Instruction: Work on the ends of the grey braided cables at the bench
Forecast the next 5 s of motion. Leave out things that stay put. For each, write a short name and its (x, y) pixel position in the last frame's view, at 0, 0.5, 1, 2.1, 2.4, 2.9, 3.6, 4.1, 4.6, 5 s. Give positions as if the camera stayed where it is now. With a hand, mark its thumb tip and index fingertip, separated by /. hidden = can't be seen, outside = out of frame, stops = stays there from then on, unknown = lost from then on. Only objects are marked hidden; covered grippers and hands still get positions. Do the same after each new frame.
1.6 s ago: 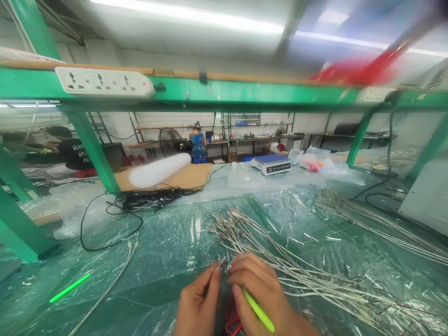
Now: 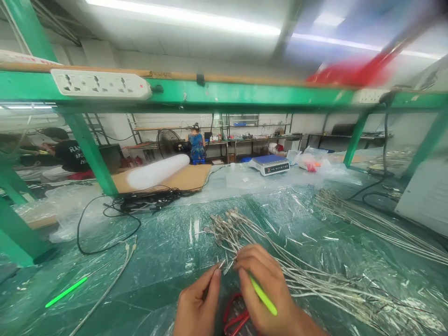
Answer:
yellow-green handled pick tool: (262, 294) (256, 309) (263, 281) (262, 290) (259, 294) (260, 283) (248, 307) (250, 307) stops
coiled red cable: (235, 315) (231, 319) (239, 314) (237, 313) (234, 314) (238, 313) (230, 324) stops
left hand: (225, 275)/(229, 268) (225, 274)/(230, 272) (222, 273)/(227, 268) (222, 280)/(226, 267) (220, 281)/(225, 267) (219, 271)/(223, 265) (217, 268)/(221, 275) (219, 268)/(220, 276) (218, 269)/(217, 272) (219, 270)/(219, 277)
right hand: (245, 277)/(234, 278) (241, 282)/(231, 286) (248, 263)/(238, 263) (245, 273)/(237, 274) (244, 275)/(236, 278) (247, 266)/(239, 269) (235, 293)/(218, 279) (235, 293)/(219, 284) stops

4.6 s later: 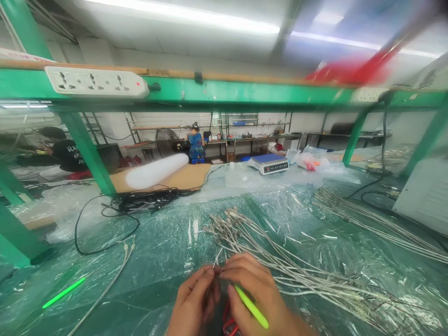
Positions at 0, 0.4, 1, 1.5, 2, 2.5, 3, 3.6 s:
yellow-green handled pick tool: (250, 305) (251, 306) (249, 312) (248, 311) (249, 308) (254, 306) (250, 303) (255, 291)
left hand: (216, 269)/(216, 271) (218, 269)/(218, 277) (221, 270)/(221, 273) (221, 275)/(222, 279) (223, 273)/(223, 281) (219, 269)/(222, 275) (222, 272)/(222, 277) (222, 270)/(225, 281)
right hand: (233, 290)/(218, 282) (233, 290)/(219, 282) (232, 297)/(217, 289) (232, 297)/(217, 289) (232, 293)/(216, 287) (237, 288)/(224, 284) (232, 287)/(220, 285) (243, 272)/(230, 263)

